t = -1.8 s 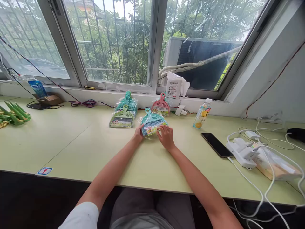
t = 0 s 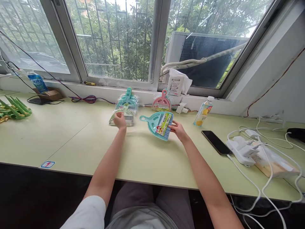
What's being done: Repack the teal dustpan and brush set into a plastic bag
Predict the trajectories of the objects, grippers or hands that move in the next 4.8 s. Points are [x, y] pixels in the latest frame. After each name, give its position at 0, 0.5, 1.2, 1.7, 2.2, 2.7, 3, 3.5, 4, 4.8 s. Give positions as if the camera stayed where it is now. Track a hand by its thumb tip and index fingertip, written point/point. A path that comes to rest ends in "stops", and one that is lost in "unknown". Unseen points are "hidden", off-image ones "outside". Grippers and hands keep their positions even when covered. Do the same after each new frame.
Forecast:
teal dustpan: [158, 124] [159, 120] [153, 120] [165, 123] [151, 121] [151, 128] [151, 128] [172, 140] [177, 144] [174, 143]
teal hand brush with blue bristles: [160, 125] [160, 121] [154, 123] [157, 135] [174, 125] [181, 137] [182, 137] [176, 135] [179, 143] [176, 142]
colorful paper label card: [164, 124] [164, 122] [178, 122] [190, 123] stops
clear plastic bag: [124, 114] [113, 127] stops
left hand: [124, 114]/[120, 112] [156, 122]/[156, 122] [150, 120]/[148, 122] [157, 124]/[159, 125] [143, 117]/[145, 119] [141, 120]/[140, 123] [141, 122]/[140, 125] [163, 134]/[160, 138] [161, 136]/[163, 129] [159, 135]/[162, 134]
right hand: [168, 126]/[168, 121] [167, 122]/[166, 121] [179, 123]/[179, 123] [159, 125]/[160, 123] [173, 117]/[170, 121] [180, 128]/[181, 129] [178, 131]/[181, 130] [174, 129]/[175, 129] [171, 136]/[172, 135] [167, 136]/[168, 136]

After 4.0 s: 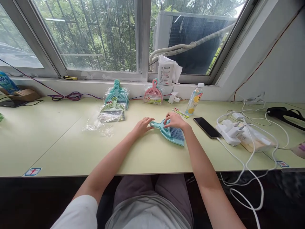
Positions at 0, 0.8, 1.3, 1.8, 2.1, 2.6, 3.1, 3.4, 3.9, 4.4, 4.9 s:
teal dustpan: [171, 134] [168, 133] [159, 128] [147, 115] [139, 110] [143, 113] [149, 114] [152, 115] [148, 115] [149, 116] [150, 116]
teal hand brush with blue bristles: [172, 132] [169, 133] [160, 128] [149, 116] [141, 112] [144, 114] [149, 116] [152, 116] [149, 115] [150, 117] [151, 117]
colorful paper label card: [181, 113] [181, 113] [181, 113] [181, 113] [168, 115] [169, 121] [155, 116] [153, 119] stops
left hand: [154, 127]/[156, 121] [152, 127]/[156, 126] [148, 120]/[147, 112] [145, 117]/[143, 115] [139, 116]/[134, 112] [141, 115]/[138, 112] unknown
right hand: [164, 127]/[165, 125] [160, 127]/[161, 127] [154, 122]/[156, 121] [166, 112]/[168, 108] [172, 118]/[170, 118] [168, 119]/[168, 119] [152, 120]/[153, 113] [151, 121]/[154, 114] [177, 114]/[180, 108] [193, 119]/[205, 117] [184, 112]/[190, 108]

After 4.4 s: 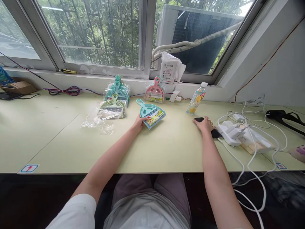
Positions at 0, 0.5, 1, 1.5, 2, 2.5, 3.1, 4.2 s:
teal dustpan: [150, 114] [151, 115] [155, 113] [159, 114] [159, 109] [153, 119] [153, 121] [157, 112]
teal hand brush with blue bristles: [151, 115] [152, 115] [156, 114] [160, 114] [160, 110] [155, 119] [154, 121] [158, 112]
colorful paper label card: [154, 118] [154, 118] [160, 116] [163, 117] [164, 113] [160, 120] [158, 121] [162, 117]
clear plastic bag: [98, 122] [98, 122] [98, 122] [103, 121] [134, 101] [136, 104] [138, 107] [151, 103]
left hand: [149, 119]/[146, 113] [150, 120]/[147, 112] [143, 112]/[141, 107] [117, 112]/[116, 114] [130, 113]/[133, 111] [131, 115]/[134, 115] [134, 115]/[139, 111] [146, 114]/[141, 103]
right hand: [194, 119]/[206, 117] [186, 112]/[191, 108] [160, 119]/[163, 117] [163, 118]/[166, 116] [165, 115]/[167, 112] [164, 120]/[162, 115] [161, 121]/[161, 117] [162, 118]/[164, 116]

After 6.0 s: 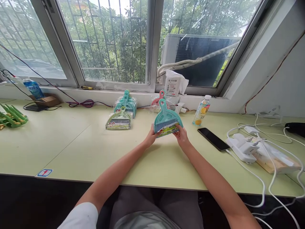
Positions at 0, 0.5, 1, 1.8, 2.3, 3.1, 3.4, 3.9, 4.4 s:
left hand: [163, 132]/[160, 124] [162, 131]/[159, 124] [159, 126]/[156, 120] [157, 127]/[156, 121] [161, 129]/[160, 125] [156, 126]/[157, 126] [159, 129]/[161, 125] [157, 125]/[153, 118] [157, 125]/[151, 119]
right hand: [176, 125]/[177, 125] [177, 122]/[176, 122] [169, 126]/[170, 124] [170, 127]/[172, 126] [169, 127]/[171, 126] [168, 128]/[170, 126] [169, 127]/[172, 126] [168, 127]/[170, 125] [168, 127]/[170, 125]

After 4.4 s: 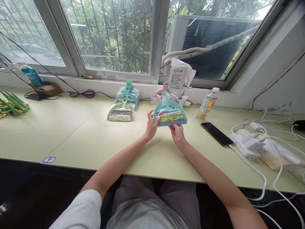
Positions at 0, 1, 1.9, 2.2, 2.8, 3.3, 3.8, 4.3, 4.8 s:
teal dustpan: [169, 112] [171, 111] [167, 112] [165, 112] [158, 116] [166, 113] [165, 113] [156, 112] [160, 116]
teal hand brush with blue bristles: [170, 113] [171, 112] [168, 113] [165, 113] [158, 118] [167, 114] [166, 114] [156, 112] [161, 117]
colorful paper label card: [171, 117] [171, 117] [169, 117] [167, 118] [160, 122] [168, 118] [167, 118] [158, 116] [162, 121]
clear plastic bag: [167, 107] [168, 109] [167, 110] [165, 111] [159, 116] [166, 112] [165, 113] [156, 115] [160, 117]
left hand: [160, 117]/[154, 110] [158, 114]/[157, 110] [158, 114]/[158, 111] [141, 108]/[156, 108] unknown
right hand: [172, 119]/[173, 117] [172, 119]/[174, 117] [170, 120]/[171, 117] [170, 120]/[169, 116] [164, 123]/[162, 120] [170, 121]/[170, 118] [169, 121]/[169, 118] [177, 123]/[171, 117] [175, 119]/[174, 121]

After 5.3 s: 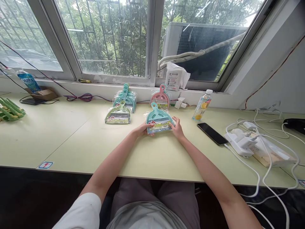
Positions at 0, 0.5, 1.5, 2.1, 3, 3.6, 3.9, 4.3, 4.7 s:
teal dustpan: [159, 120] [158, 119] [167, 114] [161, 103] [159, 97] stops
teal hand brush with blue bristles: [159, 121] [159, 120] [167, 116] [161, 105] [159, 99] stops
colorful paper label card: [160, 127] [160, 124] [167, 121] [160, 110] [159, 104] stops
clear plastic bag: [159, 121] [158, 120] [167, 116] [161, 104] [159, 99] stops
bagged green dustpan and brush set: [118, 114] [118, 114] [118, 114] [118, 114] [118, 114] [118, 114] [120, 115] [116, 120] [129, 123]
left hand: [156, 125]/[156, 122] [156, 126]/[156, 122] [160, 127]/[154, 114] [151, 108]/[150, 107] [154, 112]/[152, 102] [143, 114]/[146, 110] [117, 112]/[111, 109] [111, 116]/[107, 116] [123, 120]/[120, 118]
right hand: [170, 123]/[172, 117] [172, 120]/[171, 121] [175, 120]/[177, 117] [169, 110]/[170, 109] [166, 107]/[168, 105] [162, 121]/[159, 119] [160, 127]/[156, 126] stops

